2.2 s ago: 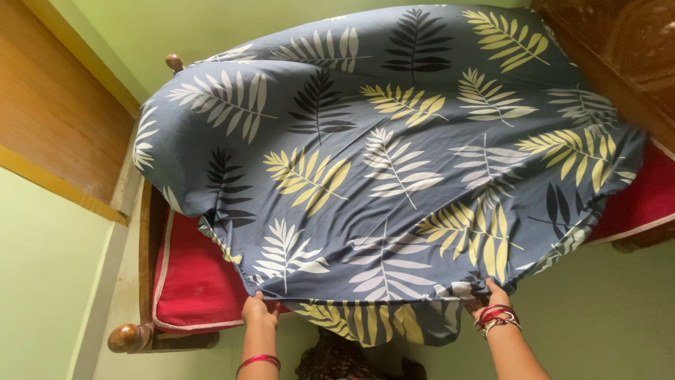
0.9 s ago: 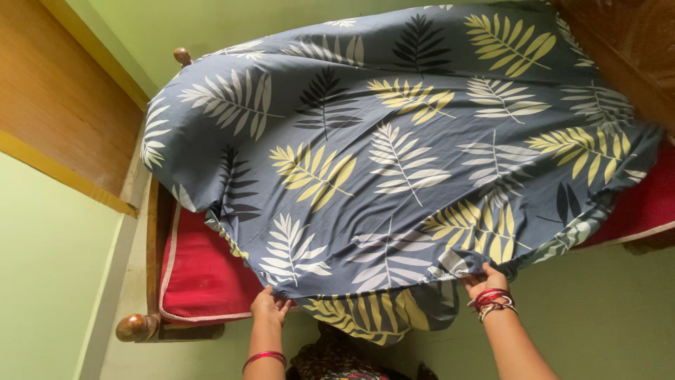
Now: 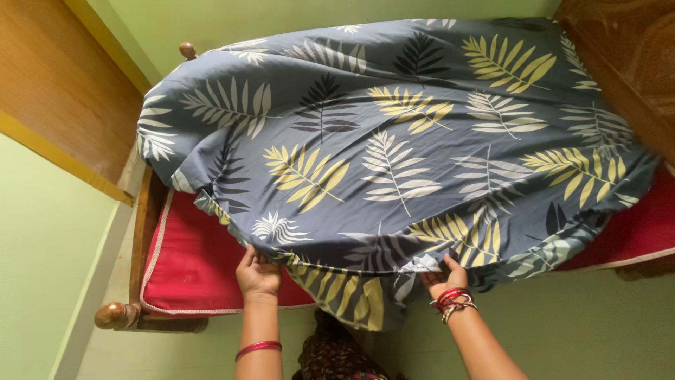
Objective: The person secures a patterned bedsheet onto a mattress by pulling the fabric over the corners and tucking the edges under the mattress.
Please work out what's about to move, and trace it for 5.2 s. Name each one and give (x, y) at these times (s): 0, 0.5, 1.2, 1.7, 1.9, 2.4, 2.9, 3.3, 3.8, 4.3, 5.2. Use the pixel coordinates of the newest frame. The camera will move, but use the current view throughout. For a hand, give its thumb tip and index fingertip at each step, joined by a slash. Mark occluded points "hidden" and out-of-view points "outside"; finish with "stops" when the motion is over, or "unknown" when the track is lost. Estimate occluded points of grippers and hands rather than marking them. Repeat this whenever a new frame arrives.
blue-grey leaf-patterned bedsheet: (388, 161) (382, 160) (377, 164) (373, 169) (358, 175) (305, 161) (262, 154) (279, 145) (256, 145) (241, 132) (379, 171)
left hand: (247, 245)/(257, 238) (237, 242)/(249, 233) (242, 242)/(253, 242) (258, 248)/(269, 252) (252, 258)/(254, 254) (212, 248)/(219, 247) (188, 234)/(193, 237) (201, 239)/(201, 237) (164, 197)/(171, 193) (143, 186)/(152, 185) (158, 250)/(161, 256)
right hand: (447, 255)/(438, 258) (418, 255)/(410, 261) (397, 255)/(400, 252) (337, 263)/(355, 244) (266, 301)/(280, 273) (222, 289)/(251, 290) (173, 257)/(178, 237) (163, 251)/(173, 248) (169, 242)/(176, 238) (176, 253)/(183, 250) (170, 296)/(188, 291)

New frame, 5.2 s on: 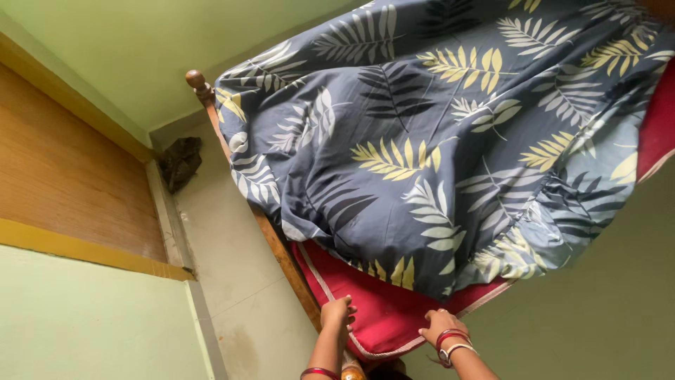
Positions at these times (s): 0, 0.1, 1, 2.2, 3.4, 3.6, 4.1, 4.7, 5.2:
left hand: (349, 296)/(352, 301) (349, 293)/(351, 300) (303, 277)/(301, 281) (231, 211)/(210, 187) (180, 148)/(163, 124) (171, 140)/(156, 116) (177, 85)/(167, 66) (178, 61)/(176, 40) (168, 45)/(170, 25)
right hand: (421, 331)/(427, 318) (414, 328)/(419, 316) (362, 312)/(368, 305) (275, 221)/(282, 208) (218, 147)/(225, 136) (212, 143)/(220, 135) (215, 100)/(223, 94) (220, 76)/(229, 71) (204, 67)/(214, 63)

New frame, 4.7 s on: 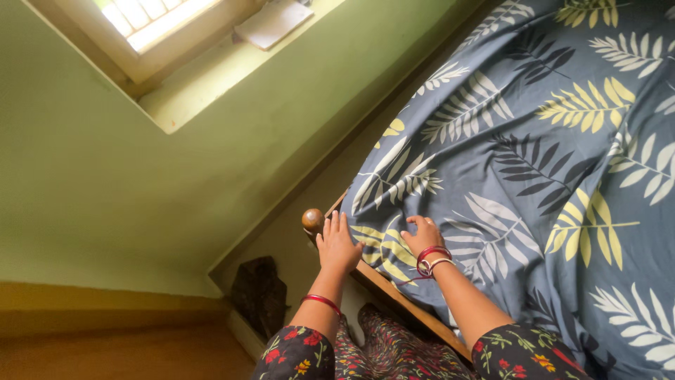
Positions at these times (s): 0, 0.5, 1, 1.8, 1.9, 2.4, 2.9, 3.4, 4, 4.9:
blue-grey leaf-patterned bedsheet: (538, 174) (538, 174) (538, 174) (538, 174) (538, 174) (477, 186) (471, 183) (468, 181) (496, 153) (517, 153)
left hand: (363, 244)/(341, 212) (326, 220)/(312, 187) (342, 196)/(335, 168) (354, 180)/(359, 158) (354, 178)/(359, 157) (347, 190)/(356, 172) (340, 194)/(345, 185) (350, 196)/(352, 186) (374, 172)/(373, 190) (393, 76)/(398, 85)
right hand: (402, 235)/(408, 222) (370, 227)/(379, 216) (368, 213)/(378, 207) (347, 203)/(359, 200) (347, 204)/(357, 203) (339, 216)/(356, 213) (340, 209)/(352, 205) (352, 207)/(361, 207) (376, 174)/(377, 177) (408, 223)/(408, 246)

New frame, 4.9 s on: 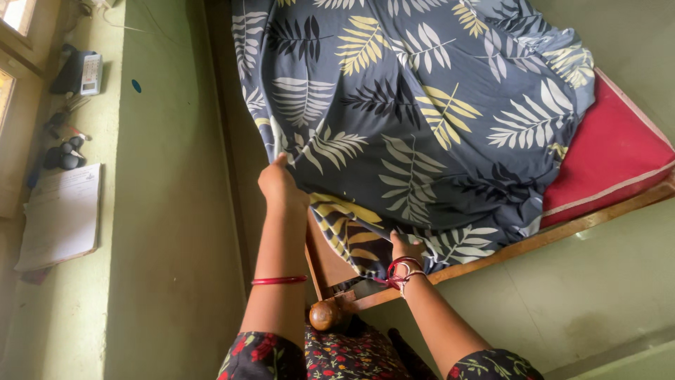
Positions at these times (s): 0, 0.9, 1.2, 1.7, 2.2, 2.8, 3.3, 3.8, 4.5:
blue-grey leaf-patterned bedsheet: (417, 116) (385, 91) (377, 92) (391, 95) (402, 94) (403, 104) (393, 110) (388, 58) (381, 113)
left hand: (282, 152)/(288, 153) (256, 200)/(267, 201) (283, 193)/(311, 184) (259, 184)/(269, 178) (228, 205)/(228, 201) (266, 217)/(273, 205) (312, 230)/(316, 229) (222, 122)/(233, 104) (291, 249)/(301, 258)
right hand: (393, 232)/(407, 245) (379, 191)/(372, 203) (362, 207)/(346, 221) (440, 196)/(424, 197) (535, 181)/(515, 175) (469, 214)/(453, 221) (432, 227)/(425, 230) (642, 84)/(601, 47) (461, 256)/(448, 261)

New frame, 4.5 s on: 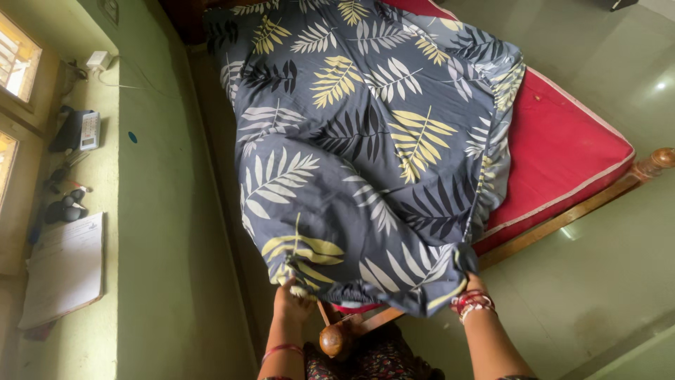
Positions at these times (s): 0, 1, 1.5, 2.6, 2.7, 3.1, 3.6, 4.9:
blue-grey leaf-patterned bedsheet: (364, 137) (383, 113) (386, 112) (364, 104) (367, 102) (387, 82) (382, 86) (385, 131)
left hand: (292, 276)/(303, 285) (377, 260)/(382, 274) (347, 230)/(342, 222) (297, 216)/(299, 218) (294, 213)/(300, 214) (278, 209)/(270, 184) (291, 242)/(287, 242) (341, 311)/(328, 319)
right hand: (456, 262)/(446, 269) (452, 216)/(437, 210) (404, 227)/(396, 232) (401, 193)/(398, 184) (392, 187)/(390, 173) (400, 176)/(413, 183) (432, 158)/(426, 158) (485, 181)/(477, 193)

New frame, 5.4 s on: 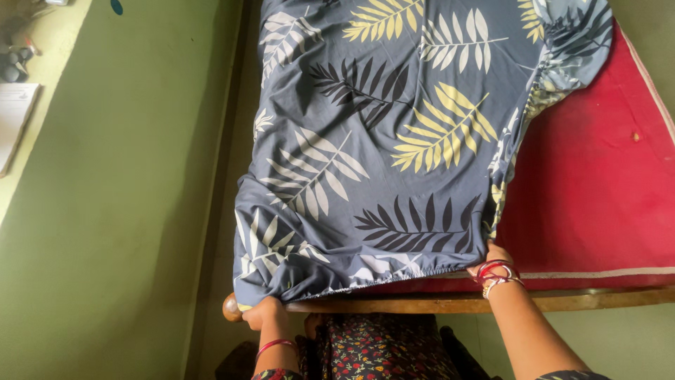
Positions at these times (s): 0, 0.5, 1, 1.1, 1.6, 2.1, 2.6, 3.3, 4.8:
blue-grey leaf-patterned bedsheet: (395, 127) (393, 126) (412, 104) (416, 104) (420, 104) (460, 100) (465, 106) (446, 122) (499, 132)
left hand: (266, 299)/(254, 311) (365, 269)/(361, 281) (378, 243)/(388, 243) (368, 251)/(378, 252) (372, 280)/(359, 276) (374, 296)/(357, 294) (382, 306)/(358, 306) (547, 215)/(501, 240) (539, 243)/(526, 243)
right hand: (488, 236)/(477, 238) (472, 245)/(462, 244) (497, 231)/(486, 232) (502, 221)/(492, 224) (547, 206)/(529, 207) (601, 197)/(585, 193) (622, 198)/(599, 200) (577, 208)/(567, 212) (617, 187)/(596, 195)

